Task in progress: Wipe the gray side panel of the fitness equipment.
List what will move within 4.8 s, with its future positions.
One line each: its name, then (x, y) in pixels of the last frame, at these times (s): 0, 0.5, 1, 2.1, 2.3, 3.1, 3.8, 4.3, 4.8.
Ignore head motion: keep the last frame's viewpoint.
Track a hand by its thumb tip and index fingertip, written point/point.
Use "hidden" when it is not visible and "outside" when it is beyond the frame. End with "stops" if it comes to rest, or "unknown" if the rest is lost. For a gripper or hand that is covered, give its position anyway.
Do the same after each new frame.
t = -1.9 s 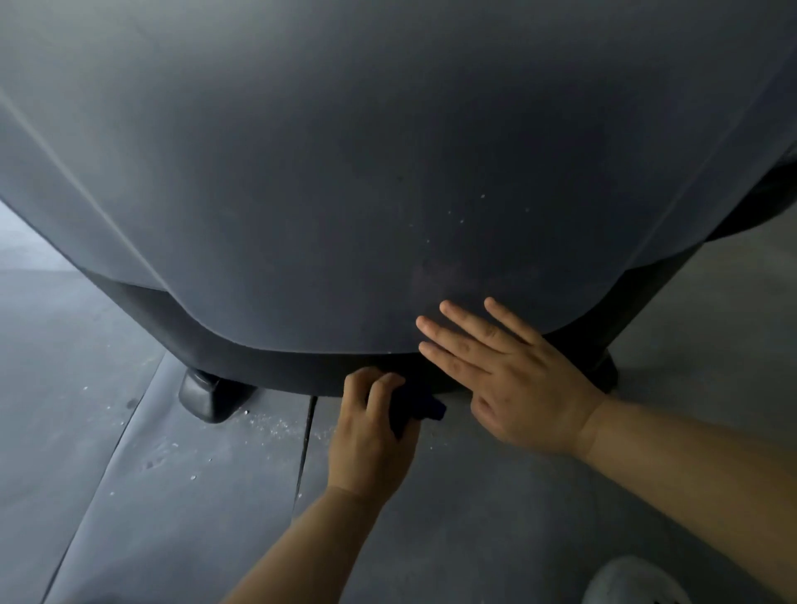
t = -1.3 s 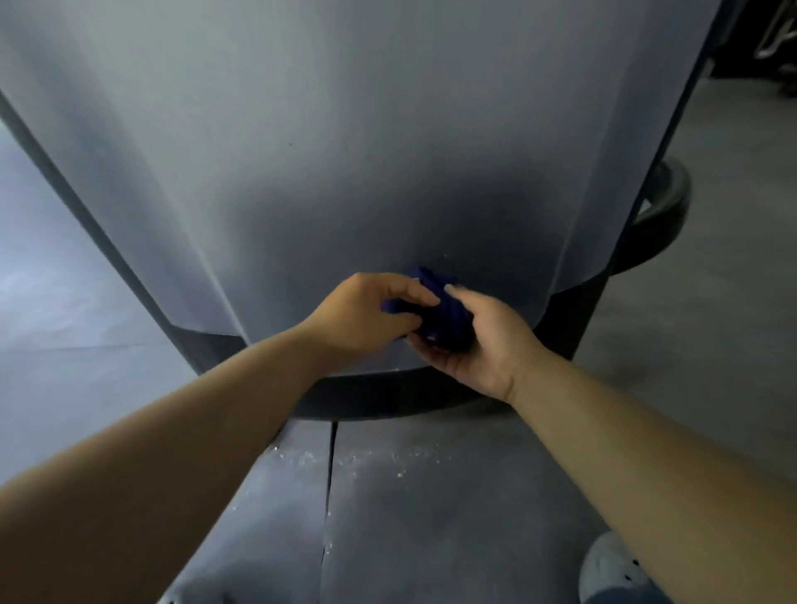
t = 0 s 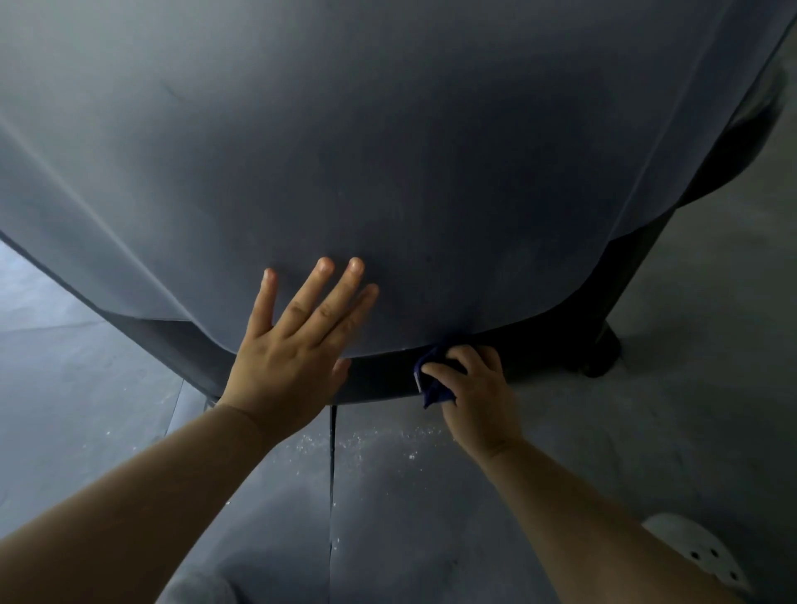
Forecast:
dark blue cleaning cloth: (436, 376) (439, 388) (519, 328) (428, 373) (421, 391) (515, 363) (551, 346) (534, 354) (622, 257)
left hand: (342, 351)/(363, 274) (345, 346)/(371, 278) (371, 347)/(403, 287) (384, 311)/(424, 252) (382, 310)/(422, 251) (398, 313)/(443, 253) (403, 328)/(458, 270) (468, 300)/(529, 246) (521, 286)/(586, 226)
right hand: (441, 399)/(428, 369) (446, 413)/(433, 379) (499, 344)/(510, 306) (431, 387)/(422, 362) (433, 418)/(418, 389) (506, 370)/(508, 365) (541, 342)/(545, 329) (527, 378)/(523, 363) (600, 277)/(609, 263)

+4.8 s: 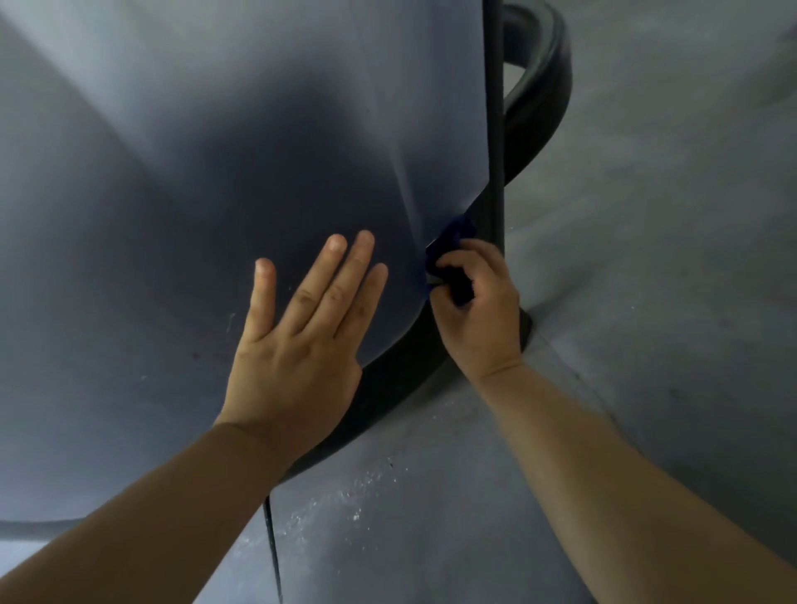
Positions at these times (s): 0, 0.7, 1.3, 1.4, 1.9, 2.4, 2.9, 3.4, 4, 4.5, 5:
dark blue cleaning cloth: (451, 255) (466, 240) (475, 202) (479, 233) (490, 308) (375, 349) hidden hidden outside outside hidden
left hand: (338, 333)/(369, 253) (380, 326)/(390, 232) (381, 329)/(395, 234) (386, 329)/(398, 236) (400, 336)/(411, 250) (309, 395)/(289, 347) unknown
right hand: (440, 282)/(441, 266) (453, 262)/(456, 243) (477, 221)/(469, 202) (480, 246)/(474, 233) (500, 310)/(487, 315) (325, 291)/(309, 305) unknown

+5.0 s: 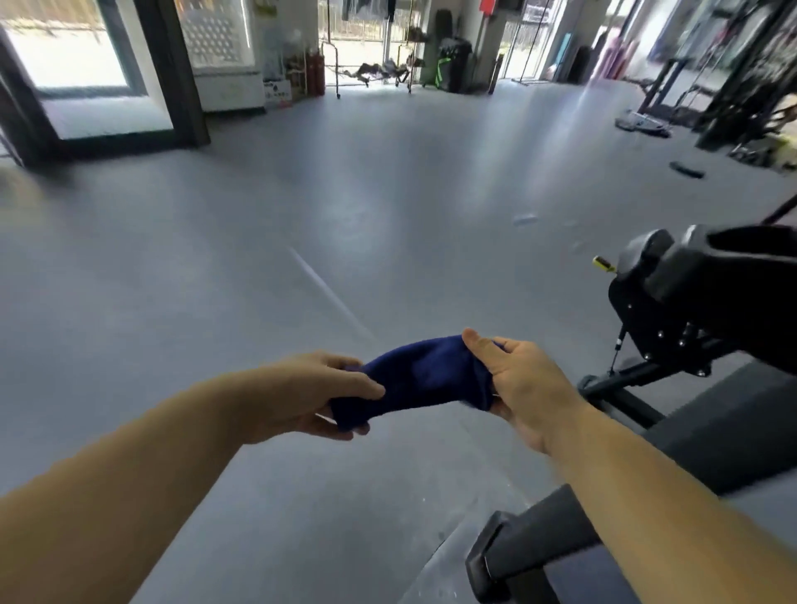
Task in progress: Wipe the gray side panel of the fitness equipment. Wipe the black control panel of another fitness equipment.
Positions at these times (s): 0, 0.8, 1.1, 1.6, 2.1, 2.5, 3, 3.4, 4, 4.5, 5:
dark blue cleaning cloth: (417, 377) outside outside outside outside hidden hidden hidden hidden hidden hidden
left hand: (392, 398)/(389, 395) outside outside outside outside unknown
right hand: (462, 334)/(451, 358) outside outside outside outside unknown

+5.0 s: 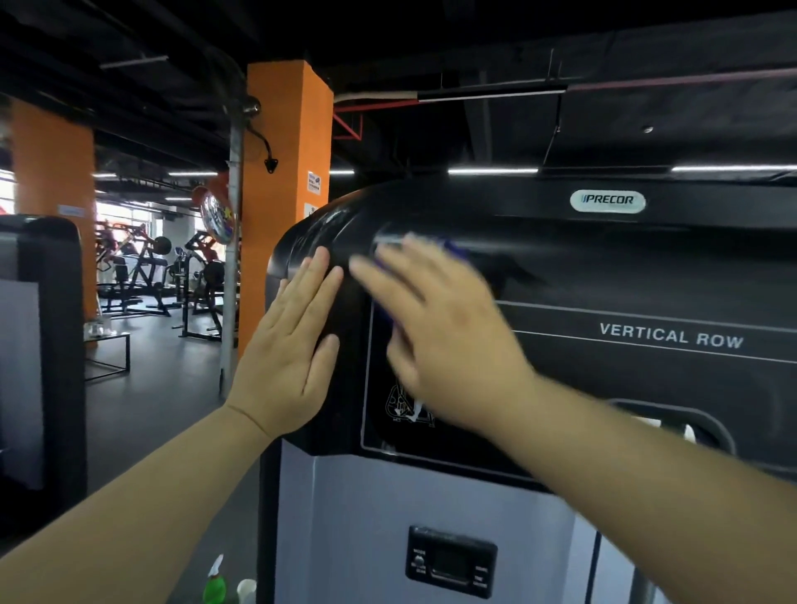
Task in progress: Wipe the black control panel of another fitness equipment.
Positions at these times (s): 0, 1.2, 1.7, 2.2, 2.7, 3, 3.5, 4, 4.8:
dark blue cleaning cloth: (408, 284) (476, 428) (479, 401) (513, 398) (546, 387) (442, 340) (384, 451) (489, 435) (552, 312)
left hand: (332, 329)/(332, 264) (406, 292)/(416, 237) (404, 291)/(414, 237) (404, 294)/(415, 239) (398, 308)/(413, 253) (353, 327)/(340, 258) (323, 333)/(324, 273) (417, 326)/(434, 270) (506, 295)/(508, 244)
right hand: (395, 338)/(362, 268) (507, 482)/(462, 453) (518, 451)/(468, 424) (553, 442)/(502, 417) (585, 430)/(531, 398) (472, 381)/(430, 330) (428, 479)/(381, 462) (537, 463)/(481, 440) (573, 341)/(539, 279)

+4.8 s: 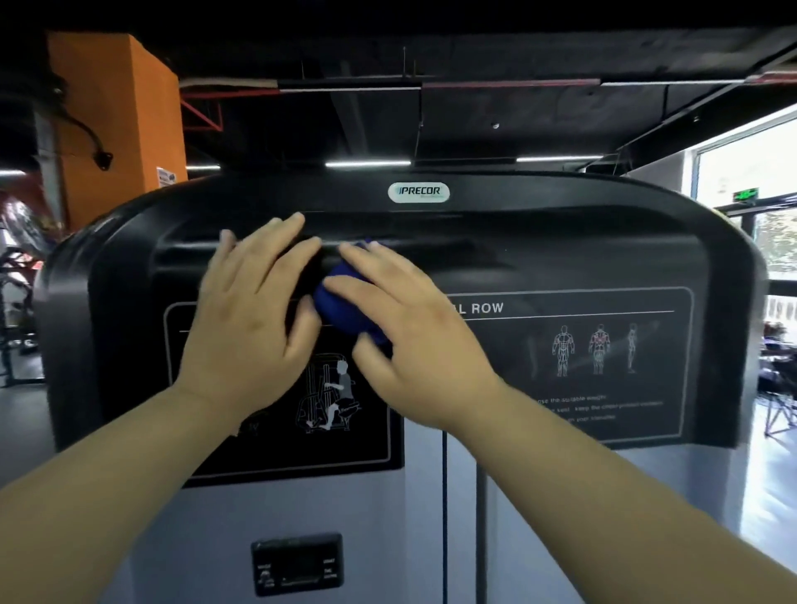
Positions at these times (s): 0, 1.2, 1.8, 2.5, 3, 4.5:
dark blue cleaning cloth: (350, 303) (454, 296) (621, 277) (603, 387) (654, 424) (522, 364)
left hand: (307, 292)/(308, 240) (378, 283)/(392, 229) (461, 299)/(473, 255) (561, 331)/(571, 280) (538, 360)/(547, 306) (430, 361)/(452, 312)
right hand: (369, 328)/(335, 273) (474, 327)/(447, 271) (609, 295)/(626, 238) (628, 416)/(588, 378) (686, 451)/(641, 434) (534, 390)/(521, 344)

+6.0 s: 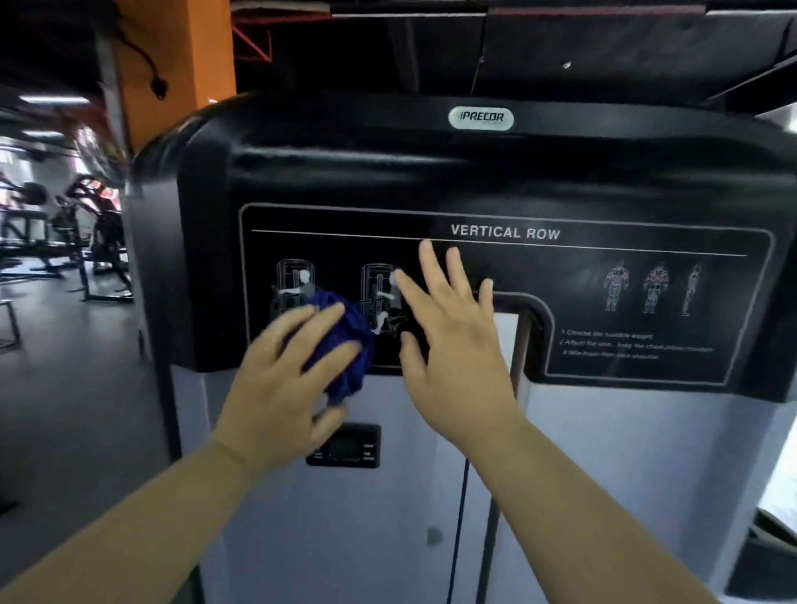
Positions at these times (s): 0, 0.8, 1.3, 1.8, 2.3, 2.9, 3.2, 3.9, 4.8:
dark blue cleaning cloth: (334, 342) (269, 381) (266, 377) (279, 436) (330, 413) (392, 360) (400, 487) (268, 455) (337, 554)
left hand: (336, 383)/(348, 335) (247, 383)/(270, 357) (247, 391)/(263, 360) (269, 448)/(282, 408) (316, 432)/(339, 399) (378, 390)/(401, 365) (391, 513)/(409, 503) (258, 485)/(275, 450) (356, 599)/(350, 569)
right hand: (405, 329)/(394, 265) (363, 439)/(354, 368) (365, 442)/(355, 372) (374, 466)/(364, 397) (417, 479)/(405, 406) (430, 492)/(439, 411) (456, 491)/(453, 415) (392, 502)/(379, 428) (401, 530)/(386, 452)

